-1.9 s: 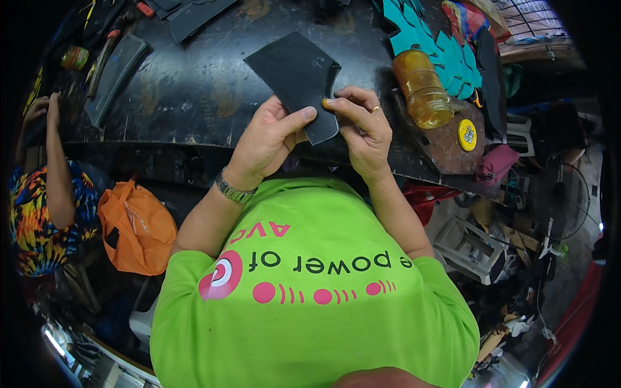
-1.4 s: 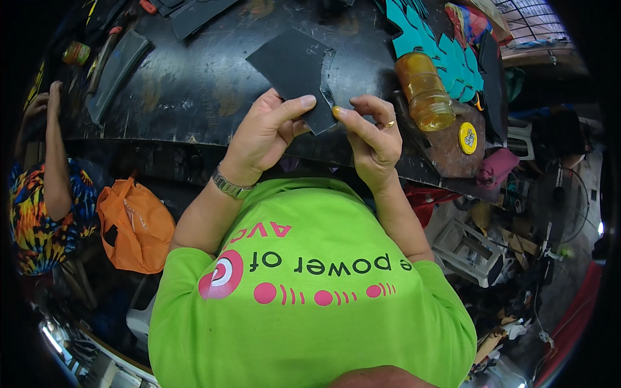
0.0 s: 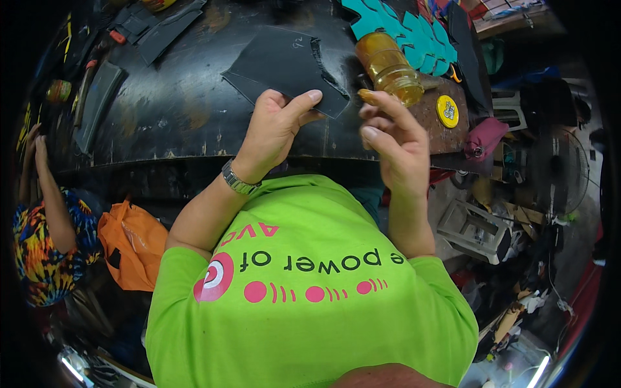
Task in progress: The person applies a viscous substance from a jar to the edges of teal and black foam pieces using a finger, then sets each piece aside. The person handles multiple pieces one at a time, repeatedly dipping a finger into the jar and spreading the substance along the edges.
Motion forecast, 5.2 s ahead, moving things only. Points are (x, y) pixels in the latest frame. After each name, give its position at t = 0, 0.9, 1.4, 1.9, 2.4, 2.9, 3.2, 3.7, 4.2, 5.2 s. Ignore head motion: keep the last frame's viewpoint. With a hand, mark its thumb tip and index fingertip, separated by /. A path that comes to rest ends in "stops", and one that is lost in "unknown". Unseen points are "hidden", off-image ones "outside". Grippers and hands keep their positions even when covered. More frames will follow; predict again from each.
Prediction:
black foam piece: (286, 66) (263, 59) (161, 60) (153, 45) stops
black foam piece: hidden (238, 88) (238, 88) (238, 88) (238, 88) (238, 88) (238, 88) (238, 88) (263, 85) (278, 88)
left hand: (314, 93)/(320, 96) (292, 77)/(300, 83) (187, 54)/(193, 55) (175, 32)/(185, 33) (176, 33)/(185, 35) (184, 41)/(190, 45) (239, 111)/(261, 95) outside/(384, 343) (259, 92)/(231, 61) (296, 114)/(307, 109)
right hand: (366, 134)/(368, 91) (333, 139)/(326, 113) (322, 103)/(344, 60) (318, 99)/(337, 59) (315, 100)/(335, 59) (315, 100)/(334, 59) (316, 100)/(335, 59) (315, 101)/(336, 59) (312, 101)/(335, 58) (323, 95)/(314, 65)

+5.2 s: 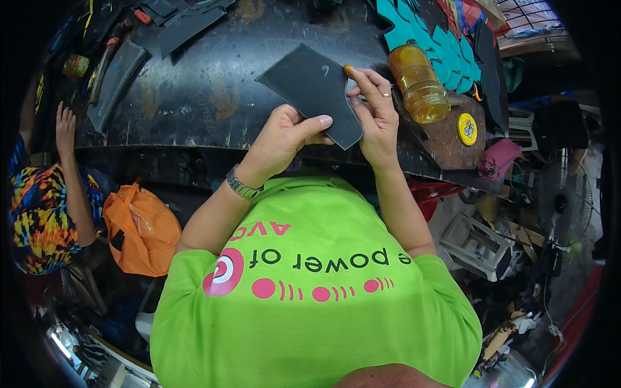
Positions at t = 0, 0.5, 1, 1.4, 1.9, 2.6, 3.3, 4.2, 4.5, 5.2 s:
black foam piece: (310, 88) (300, 82) (297, 80) (293, 74) (291, 75) (304, 93) (169, 38) (175, 41) stops
left hand: (326, 117)/(336, 112) (314, 109)/(326, 108) (309, 101)/(320, 109) (311, 95)/(317, 97) (310, 95)/(315, 96) (293, 96)/(292, 85) (163, 44)/(148, 42) (307, 2)/outside outside outside
right hand: (352, 100)/(349, 70) (346, 110)/(335, 91) (352, 128)/(345, 118) (360, 120)/(353, 105) (354, 129)/(333, 122) (331, 122)/(362, 62) (325, 113)/(351, 66) (320, 115)/(347, 68) stops

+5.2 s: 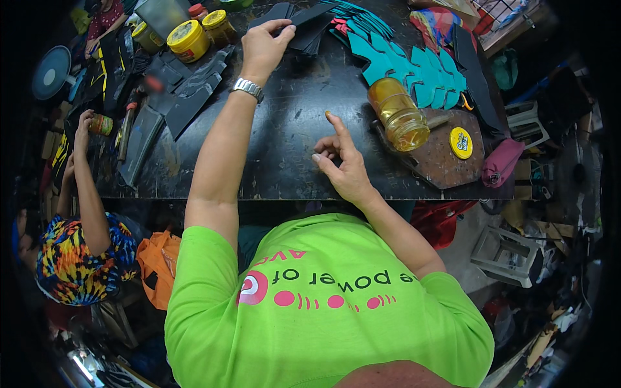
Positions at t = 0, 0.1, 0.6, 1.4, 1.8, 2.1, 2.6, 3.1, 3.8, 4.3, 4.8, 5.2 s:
black foam piece: (310, 16) (307, 18) (316, 124) stops
black foam piece: hidden hidden (306, 29) (311, 25) (310, 24) (311, 28) (308, 25) (309, 102) (299, 117) stops
black foam piece: hidden hidden hidden hidden hidden hidden hidden hidden (309, 26) (310, 26) (306, 28) (297, 69)
left hand: (291, 28)/(285, 21) (281, 30)/(277, 22) (286, 127)/(281, 115) (302, 45)/(289, 35) (301, 42)/(290, 34) (304, 48)/(291, 35) (293, 40)/(290, 26) (280, 123)/(282, 106) (308, 49)/(289, 36) (299, 43)/(287, 34) (292, 43)/(286, 30) (264, 92)/(265, 73)
right hand: (317, 159)/(330, 113) (316, 159)/(330, 113) (306, 189)/(308, 148) (305, 177)/(314, 126) (306, 176)/(312, 127) (305, 176)/(310, 127) (305, 175)/(307, 131) (308, 185)/(309, 145) (312, 168)/(320, 123) (310, 168)/(318, 124) (310, 168)/(317, 124) (314, 176)/(320, 133)

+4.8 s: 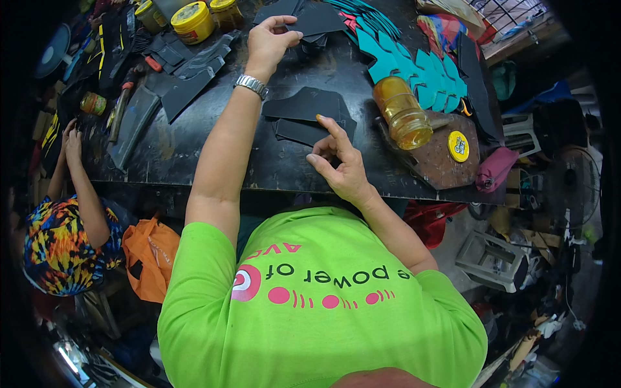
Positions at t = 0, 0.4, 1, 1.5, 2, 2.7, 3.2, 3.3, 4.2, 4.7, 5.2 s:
black foam piece: (316, 19) (305, 59) (304, 105) (313, 124) hidden hidden hidden hidden hidden hidden hidden
stack of black foam pieces: hidden hidden (299, 117) (310, 132) (309, 143) (302, 135) (308, 121) (290, 130) (317, 155) (308, 131) (313, 133)
left hand: (301, 33)/(295, 20) (269, 79)/(272, 60) (287, 139)/(284, 85) (299, 160)/(302, 110) (306, 151)/(299, 95) (303, 61)/(299, 54) (192, 205)/(192, 186) (197, 198)/(187, 169) (289, 159)/(289, 129) (299, 118)/(303, 103) (309, 135)/(303, 109)
right hand: (310, 160)/(321, 116) (314, 168)/(325, 125) (311, 145)/(320, 81) (324, 145)/(341, 97) (325, 150)/(334, 97) (334, 151)/(340, 101) (335, 141)/(362, 87) (325, 143)/(333, 88) (340, 158)/(368, 115) (363, 174)/(369, 140) (406, 172)/(414, 135)

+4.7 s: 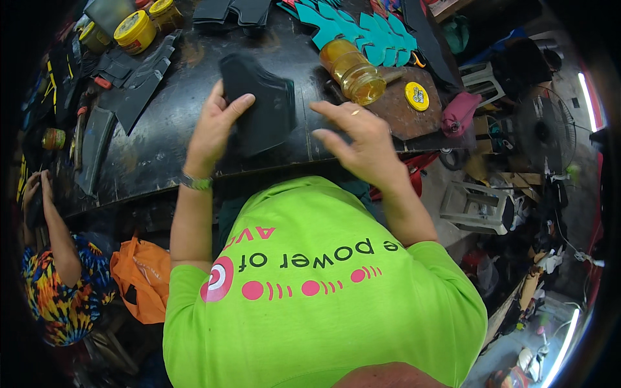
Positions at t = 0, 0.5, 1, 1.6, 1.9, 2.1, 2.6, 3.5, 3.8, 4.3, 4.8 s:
black foam piece: hidden hidden hidden (259, 113) (261, 113) (264, 111) (303, 58) (314, 48) (288, 32) (288, 122) (296, 139)
stack of black foam pieces: (259, 105) (268, 106) (268, 108) (254, 119) (257, 118) (261, 116) (264, 109) stops
jar of amber glue: (352, 71) (352, 71) (352, 71) (348, 69) (352, 71) (352, 71) (358, 71) (366, 72) (352, 70) (352, 72) (347, 69)
left hand: (249, 96)/(252, 82) (264, 113)/(253, 89) (265, 112)/(253, 90) (261, 101)/(256, 90) (263, 99)/(261, 89) (268, 100)/(266, 91) (302, 36)/(308, 41) (311, 24)/(316, 29) (295, 7)/(297, 10) (292, 101)/(299, 94) (307, 118)/(313, 109)
right hand: (324, 137)/(323, 102) (368, 130)/(369, 92) (368, 149)/(364, 113) (354, 93)/(378, 41) (364, 93)/(384, 39) (364, 97)/(384, 45) (363, 96)/(396, 48) (370, 96)/(411, 50) (358, 96)/(387, 46) (358, 100)/(391, 44) (364, 102)/(368, 69)

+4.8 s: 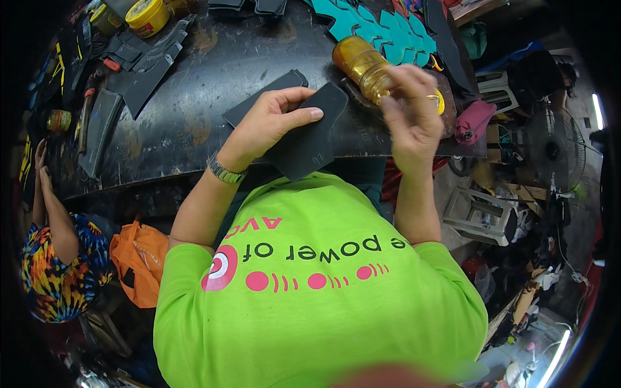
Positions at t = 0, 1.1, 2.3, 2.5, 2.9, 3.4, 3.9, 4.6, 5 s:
black foam piece: hidden hidden hidden hidden hidden (302, 110) (297, 133) (303, 130) (310, 132)
black foam piece: (308, 136) (310, 125) (223, 62) (225, 65) (216, 66) stops
left hand: (320, 113)/(326, 104) (311, 89)/(322, 79) (225, 41)/(224, 34) (222, 40)/(214, 26) (284, 104)/(271, 76) (307, 104)/(304, 95) (313, 118)/(320, 93) (307, 111)/(313, 94) (318, 115)/(324, 103)
right hand: (380, 102)/(387, 69) (345, 112)/(336, 82) (333, 127)/(340, 92) (333, 128)/(342, 88) (343, 114)/(361, 69) (347, 105)/(339, 73) (345, 105)/(325, 82) (396, 128)/(393, 93) (392, 133)/(385, 100)

